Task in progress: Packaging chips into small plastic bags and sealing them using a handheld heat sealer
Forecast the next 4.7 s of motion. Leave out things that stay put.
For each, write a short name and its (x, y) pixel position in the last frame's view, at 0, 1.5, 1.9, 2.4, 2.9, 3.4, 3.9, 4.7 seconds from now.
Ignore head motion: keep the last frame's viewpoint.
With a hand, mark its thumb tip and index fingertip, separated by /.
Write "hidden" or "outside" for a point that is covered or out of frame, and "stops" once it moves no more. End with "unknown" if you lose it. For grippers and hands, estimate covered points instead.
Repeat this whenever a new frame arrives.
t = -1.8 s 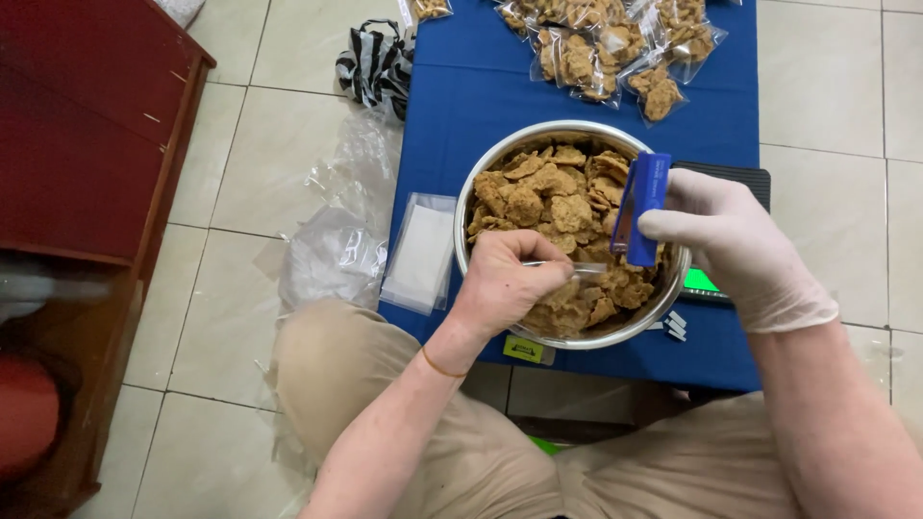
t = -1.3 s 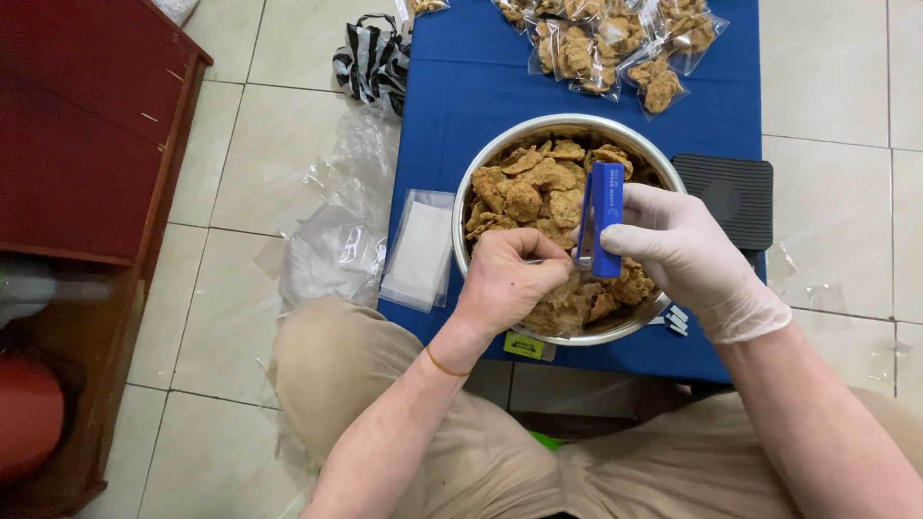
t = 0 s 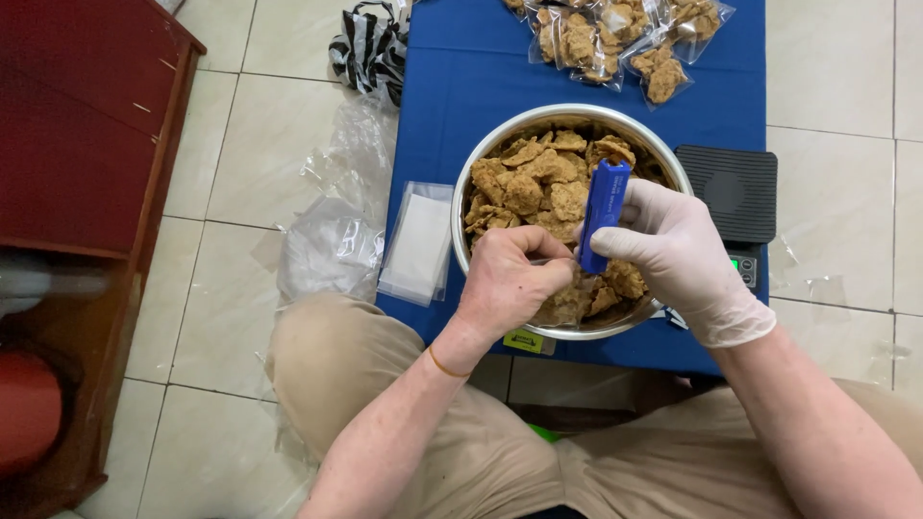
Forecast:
blue stapler: (603, 215) (611, 196) (617, 196) (650, 170) (645, 203) (654, 215) stops
small clear bag of chips: (568, 296) (584, 283) (588, 283) (580, 254) (568, 237) (579, 235) (583, 255) (604, 55)
left hand: (571, 266)/(575, 261) (571, 245)/(573, 250) (576, 248)/(577, 251) (554, 227)/(554, 231) (537, 206)/(531, 204) (550, 213)/(544, 209) (563, 221)/(562, 219) (542, 268)/(541, 253)
right hand: (580, 242)/(583, 203) (595, 218)/(593, 183) (597, 219)/(598, 182) (630, 197)/(641, 144) (630, 207)/(658, 180) (619, 220)/(602, 199) (605, 227)/(590, 215) (629, 62)/(623, 40)

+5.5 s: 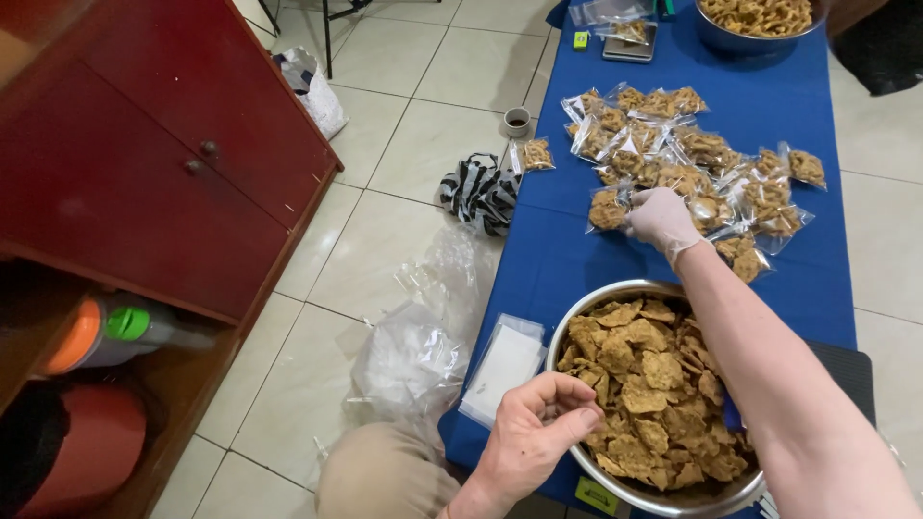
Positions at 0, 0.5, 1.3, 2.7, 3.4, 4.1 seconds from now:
small clear plastic bag: hidden hidden (497, 361) (652, 457) (640, 451) (624, 436)
left hand: (597, 412)/(594, 399) (501, 375)/(503, 371) (484, 364)/(473, 360) (642, 472)/(652, 474) (616, 454)/(614, 466) (633, 459)/(633, 479)
right hand: (628, 220)/(626, 208) (674, 325)/(660, 304) (697, 510)/(689, 478) (661, 461)/(644, 436) (656, 442)/(640, 422) (631, 468)/(633, 452)

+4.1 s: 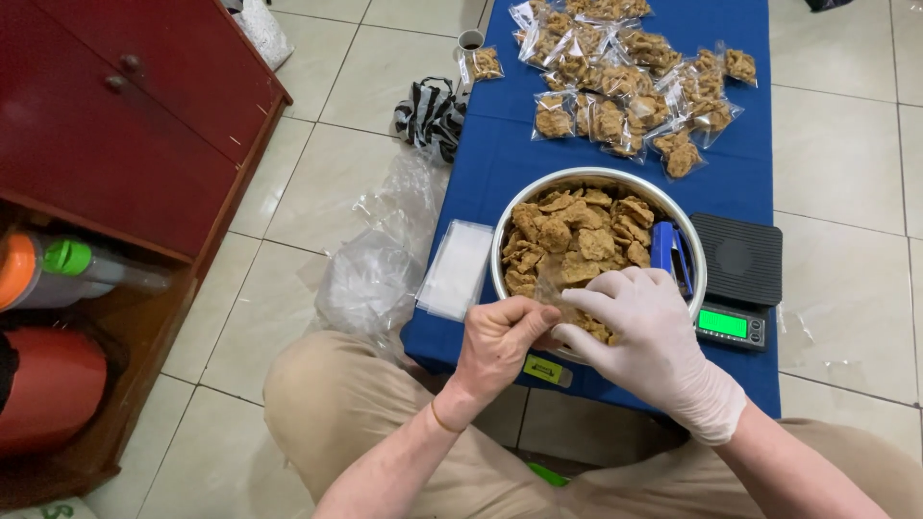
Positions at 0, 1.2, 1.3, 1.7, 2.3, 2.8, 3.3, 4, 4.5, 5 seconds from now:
small clear plastic bag: (557, 293) (510, 299) (509, 298) (525, 295) (538, 296) (544, 303) (550, 312) (551, 314) (518, 289) (527, 299)
left hand: (564, 308)/(564, 327) (507, 279)/(499, 309) (505, 278)/(497, 309) (514, 283)/(510, 306) (533, 289)/(529, 304) (559, 314)/(545, 310) (557, 326)/(554, 294) (572, 332)/(547, 263) (515, 284)/(510, 279) (539, 320)/(530, 281)
right hand: (564, 321)/(565, 306) (597, 270)/(593, 267) (602, 271)/(590, 266) (598, 266)/(599, 275) (592, 280)/(589, 281) (596, 285)/(594, 294) (576, 299)/(578, 309) (565, 297)/(556, 295) (576, 295)/(564, 296) (576, 305)/(574, 303)

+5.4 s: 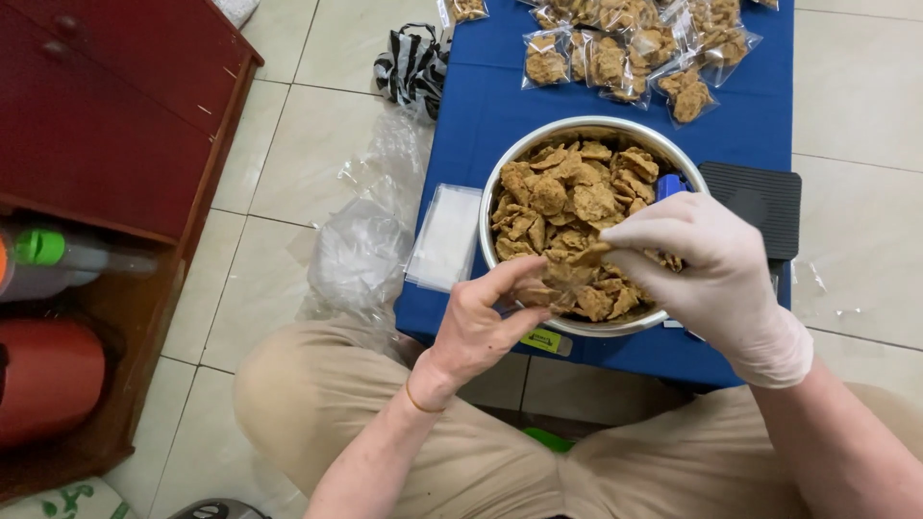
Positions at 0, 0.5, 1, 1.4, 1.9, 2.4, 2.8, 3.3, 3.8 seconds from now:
small clear plastic bag: (541, 284) (547, 294) (548, 302) (513, 261) (534, 272) (544, 291) (543, 292) (547, 300) (547, 307)
left hand: (550, 312)/(546, 259) (549, 313)/(551, 263) (566, 323)/(563, 294) (509, 274)/(504, 256) (531, 292)/(524, 269) (564, 308)/(556, 285) (555, 306)/(550, 287) (575, 324)/(568, 284) (555, 333)/(562, 296)
right hand: (606, 249)/(604, 233) (576, 269)/(574, 262) (564, 290)/(554, 288) (650, 208)/(638, 191) (612, 242)/(609, 240) (585, 268)/(573, 260) (562, 302)/(557, 276) (556, 291)/(547, 287) (562, 294)/(551, 286)

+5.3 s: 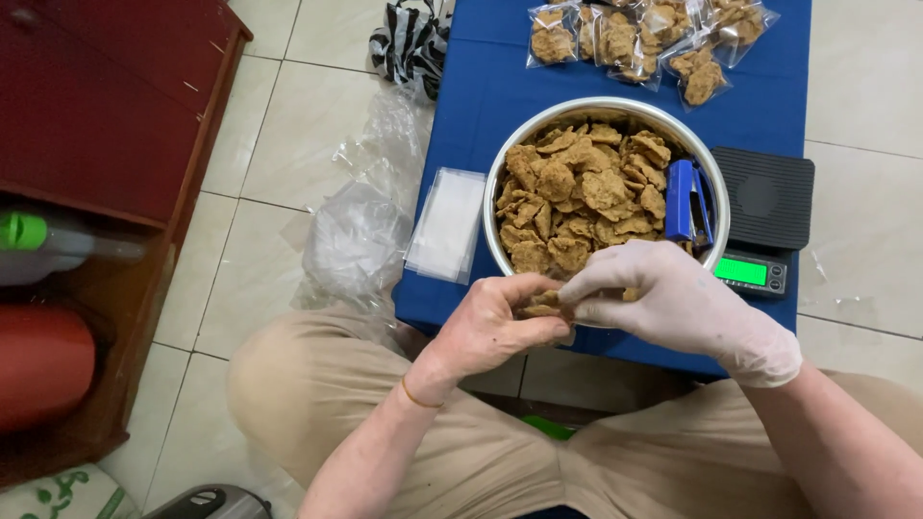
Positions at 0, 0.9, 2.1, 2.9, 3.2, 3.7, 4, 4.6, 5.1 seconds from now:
small clear plastic bag: (548, 303) (497, 257) (521, 270) (556, 295) (550, 297) (556, 300) (571, 293) (813, 180) (780, 205)
left hand: (572, 328)/(574, 298) (511, 270)/(504, 235) (539, 295)/(535, 254) (564, 319)/(561, 280) (566, 320)/(570, 300) (573, 326)/(576, 300) (576, 331)/(577, 265) (521, 279)/(514, 244) (515, 271)/(508, 239)
right hand: (571, 315)/(560, 313) (651, 218)/(647, 223) (623, 233)/(607, 228) (589, 291)/(575, 282) (610, 311)/(559, 294) (601, 308)/(585, 275) (599, 293)/(588, 280) (858, 173)/(873, 162) (831, 198)/(829, 196)

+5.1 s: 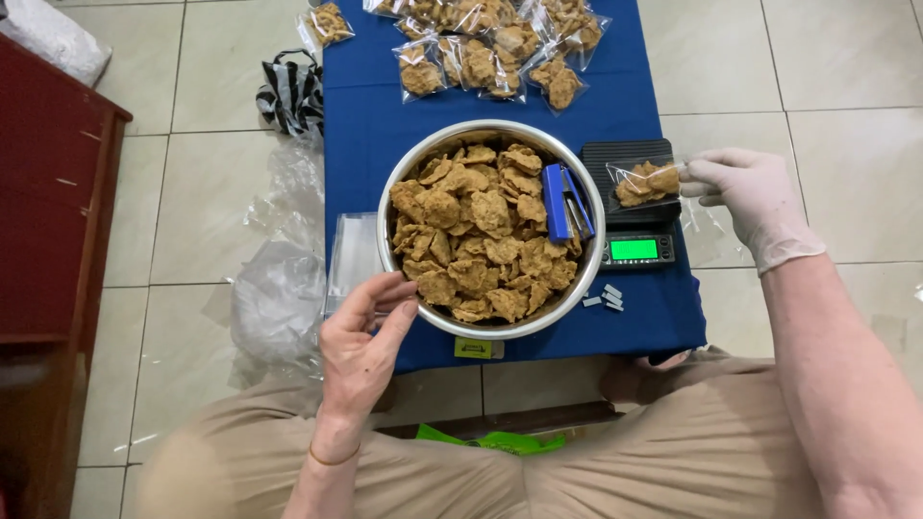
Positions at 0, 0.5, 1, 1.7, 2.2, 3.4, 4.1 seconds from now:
small clear plastic bag: (646, 185) (651, 186) (653, 186) (653, 186) (653, 186) (681, 162) (526, 332)
left hand: (413, 305)/(401, 275) (413, 301)/(398, 271) (411, 298)/(397, 269) (410, 298)/(395, 268) (408, 302)/(393, 269) (407, 307)/(396, 277) (526, 362)/(501, 288)
right hand: (685, 169)/(684, 167) (708, 187)/(701, 178) (703, 193)/(703, 174) (704, 204)/(694, 200) (704, 204)/(693, 202) (715, 162)/(711, 155) (573, 320)/(557, 322)

